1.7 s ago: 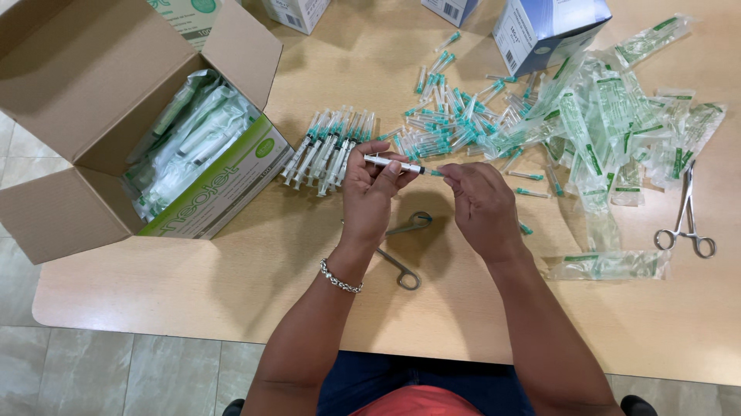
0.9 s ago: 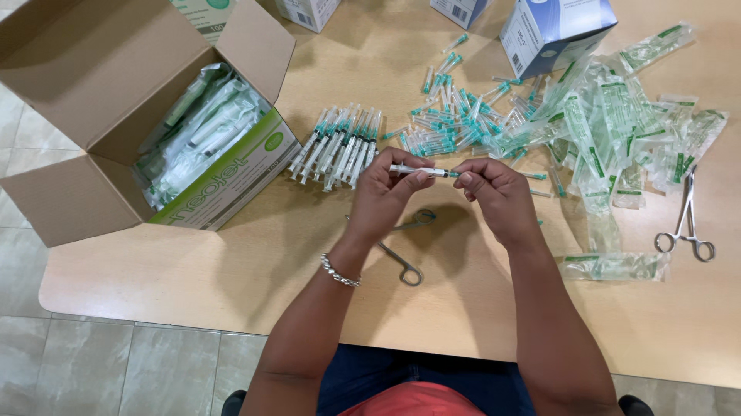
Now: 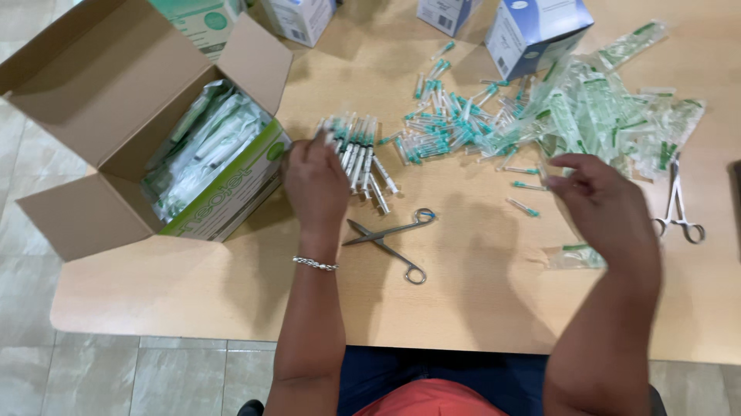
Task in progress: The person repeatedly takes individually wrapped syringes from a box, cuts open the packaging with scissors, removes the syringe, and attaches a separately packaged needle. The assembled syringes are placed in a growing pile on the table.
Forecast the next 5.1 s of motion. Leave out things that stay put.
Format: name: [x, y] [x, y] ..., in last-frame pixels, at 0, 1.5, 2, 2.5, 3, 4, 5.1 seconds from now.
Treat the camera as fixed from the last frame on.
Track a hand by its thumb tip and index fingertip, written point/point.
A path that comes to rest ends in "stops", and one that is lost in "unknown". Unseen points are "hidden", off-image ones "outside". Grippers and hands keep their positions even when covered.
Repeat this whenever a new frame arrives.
steel scissors: [389, 240] [389, 240] [389, 240] [389, 240] [389, 240] [389, 238] [422, 177]
clear and green syringe wrapper: hidden hidden hidden [263, 72] [420, 163] [338, 134] [363, 138]
clear plastic syringe: hidden hidden hidden [256, 67] [413, 166] [334, 138] [355, 145]
left hand: [329, 145]/[323, 129] [333, 149]/[328, 138] [187, 102]/[205, 103] [192, 59]/[194, 70] [420, 174]/[405, 142] [334, 135]/[335, 140] [358, 143]/[360, 146]
right hand: [550, 180]/[552, 165] [538, 134]/[533, 127] [511, 148]/[504, 142] [460, 171]/[469, 145] [455, 164]/[454, 163] [424, 245]/[422, 236] [408, 215]/[421, 211]

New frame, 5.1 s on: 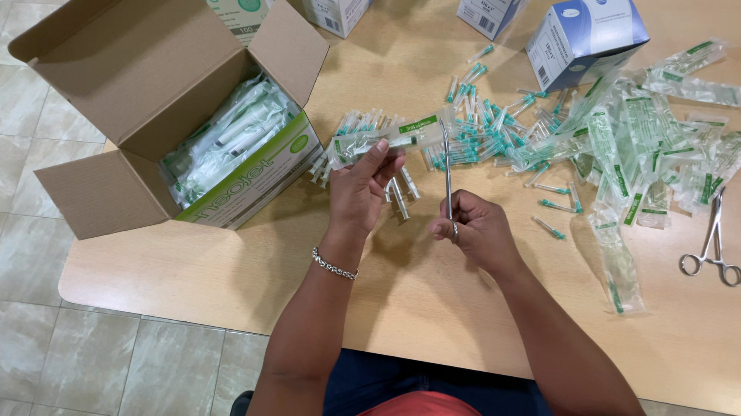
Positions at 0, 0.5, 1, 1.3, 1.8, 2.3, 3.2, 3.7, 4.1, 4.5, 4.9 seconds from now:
steel scissors: [448, 185] [442, 208] [419, 265] [409, 262] [424, 267] stops
clear and green syringe wrapper: [391, 139] [381, 134] [372, 134] [394, 146] [438, 187] [455, 203] [491, 189] [475, 199] [497, 186] [492, 182] [482, 200]
clear plastic syringe: [382, 144] [369, 141] [365, 139] [387, 149] [435, 187] [447, 200] [467, 191] [458, 201] [468, 192] [461, 183] [452, 195]
left hand: [386, 144]/[387, 146] [369, 136]/[371, 139] [367, 134]/[369, 138] [389, 149]/[386, 146] [431, 184]/[430, 174] [452, 199]/[451, 191] [455, 206]/[453, 194] [458, 211]/[456, 197] [450, 198]/[453, 187] [445, 186]/[443, 176] [454, 202]/[451, 192]
right hand: [429, 223]/[442, 220] [421, 242]/[439, 224] [444, 305]/[450, 265] [443, 283]/[447, 278] [459, 206]/[465, 193] [451, 202]/[445, 203] [499, 177]/[517, 183] [462, 193]/[478, 193] [531, 162]/[532, 180] [499, 179]/[511, 169] [468, 201]/[480, 194]

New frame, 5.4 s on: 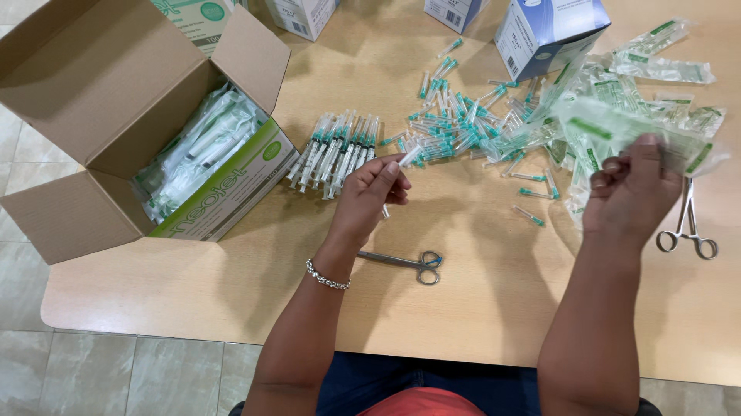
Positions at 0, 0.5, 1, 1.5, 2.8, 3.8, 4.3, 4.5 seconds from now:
clear and green syringe wrapper: [634, 136] [609, 109] [557, 140] [505, 201] [505, 201] [505, 201] [509, 213] [573, 152]
clear plastic syringe: [403, 162] [367, 142] [371, 157] [378, 163] [410, 190] [335, 150] [341, 157] hidden
capped needle with teal hub: hidden hidden hidden [455, 156] [448, 190] [344, 123] hidden hidden
left hand: [394, 167]/[406, 157] [362, 151]/[372, 143] [376, 159]/[359, 128] [384, 160]/[362, 156] [428, 194]/[406, 188] [339, 152]/[333, 138] [345, 151]/[343, 142] [349, 153]/[344, 145]
right hand: [644, 133]/[645, 150] [602, 139]/[584, 131] [546, 148]/[563, 136] [455, 172]/[450, 157] [450, 184]/[444, 185] [460, 231]/[490, 196] [492, 206]/[493, 194] [638, 148]/[651, 139]

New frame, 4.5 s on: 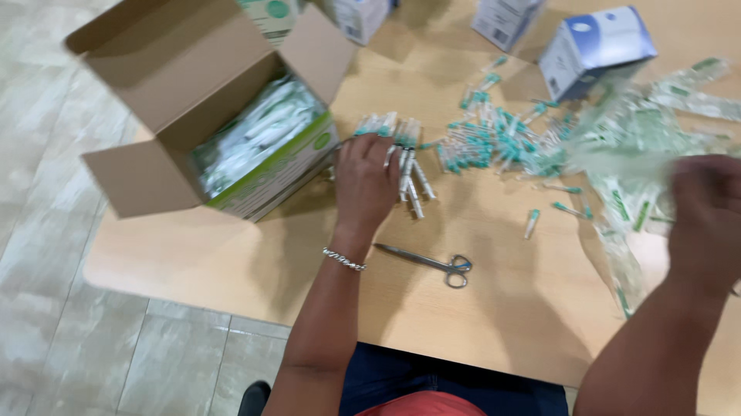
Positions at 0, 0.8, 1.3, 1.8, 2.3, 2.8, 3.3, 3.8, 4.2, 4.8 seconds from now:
steel scissors: [431, 262] [431, 262] [431, 262] [431, 262] [424, 261] [429, 230] [482, 186] [480, 186] [480, 188] [449, 235]
clear and green syringe wrapper: hidden [280, 81] [429, 148] [437, 177] [399, 133] [397, 122] [412, 125] [427, 138] [430, 138] [406, 123]
clear plastic syringe: hidden hidden [422, 143] [428, 172] [390, 133] [388, 124] [400, 129] [414, 141] [414, 141] [395, 128]
left hand: [398, 149]/[393, 141] [250, 81]/[275, 87] [410, 128]/[406, 134] [432, 173]/[422, 161] [376, 134]/[371, 131] [371, 132]/[368, 121] [384, 138]/[382, 127] [404, 145]/[402, 135] [400, 145]/[401, 136] [377, 134]/[380, 126]
right hand: [680, 172]/[695, 164] [650, 156]/[669, 151] [472, 211]/[473, 179] [491, 189]/[490, 186] [456, 270]/[454, 255] [462, 250]/[463, 240] [453, 219]/[461, 214] [459, 216]/[458, 218] [456, 221]/[459, 225] [446, 270]/[455, 239]

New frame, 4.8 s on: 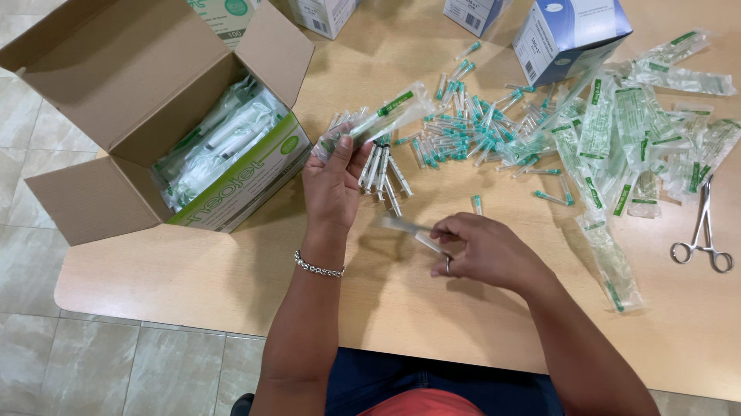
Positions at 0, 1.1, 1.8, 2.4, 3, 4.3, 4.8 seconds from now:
steel scissors: [424, 238] [409, 257] stops
clear and green syringe wrapper: [375, 122] [420, 186] [441, 194] [462, 204] [492, 183] [657, 77] [657, 77]
clear plastic syringe: [364, 128] [409, 183] [429, 193] [449, 195] [470, 197] [405, 165] [403, 170]
left hand: [345, 137]/[348, 127] [401, 161]/[394, 162] [439, 184]/[427, 187] [456, 199]/[444, 178] [459, 213]/[458, 200] [407, 165]/[410, 164] [408, 167]/[393, 151]
right hand: [425, 272]/[434, 239] [446, 211]/[445, 201] [437, 216]/[433, 201] [454, 207]/[458, 199] [490, 177]/[502, 181] [677, 159]/[636, 146] [480, 221]/[489, 220]

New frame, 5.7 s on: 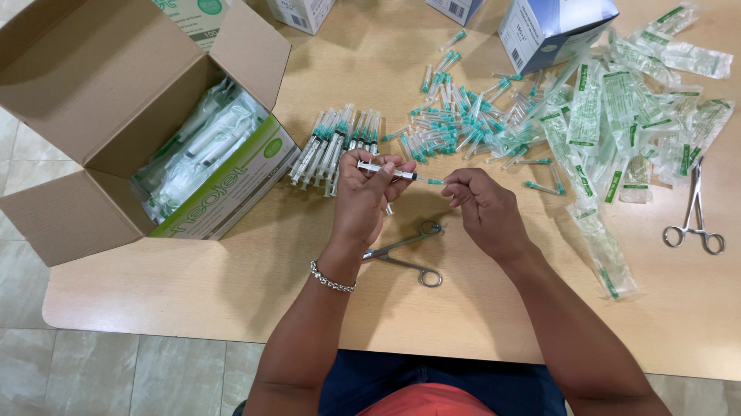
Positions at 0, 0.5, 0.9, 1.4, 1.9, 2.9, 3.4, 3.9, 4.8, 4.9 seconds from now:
steel scissors: [401, 254] [401, 254] [401, 254] [401, 254] [401, 254] [401, 254] [391, 261] [393, 252] [420, 208] [424, 200]
clear plastic syringe: [387, 171] [392, 173] [401, 175] [410, 181] [332, 139] hidden hidden hidden hidden hidden
capped needle with teal hub: [440, 181] [440, 181] [444, 181] [450, 190] [345, 111] hidden hidden hidden hidden hidden
syringe in clear and green wrapper: hidden hidden hidden hidden hidden [218, 139] [124, 63] [352, 130] [361, 136] [369, 143]
left hand: [387, 163]/[370, 157] [394, 165]/[375, 160] [410, 169]/[393, 164] [420, 178]/[405, 172] [326, 150]/[325, 132] [230, 146]/[209, 134] [160, 81]/[135, 104] [371, 137]/[363, 135] [352, 139]/[352, 137] [362, 143]/[361, 142]
right hand: [454, 184]/[450, 184] [454, 183]/[451, 184] [453, 181]/[451, 180] [458, 189]/[447, 204] [492, 157]/[494, 153] [440, 221]/[440, 217] [427, 255]/[419, 230] [432, 261]/[421, 235] [409, 254]/[411, 231] [414, 245]/[415, 227]

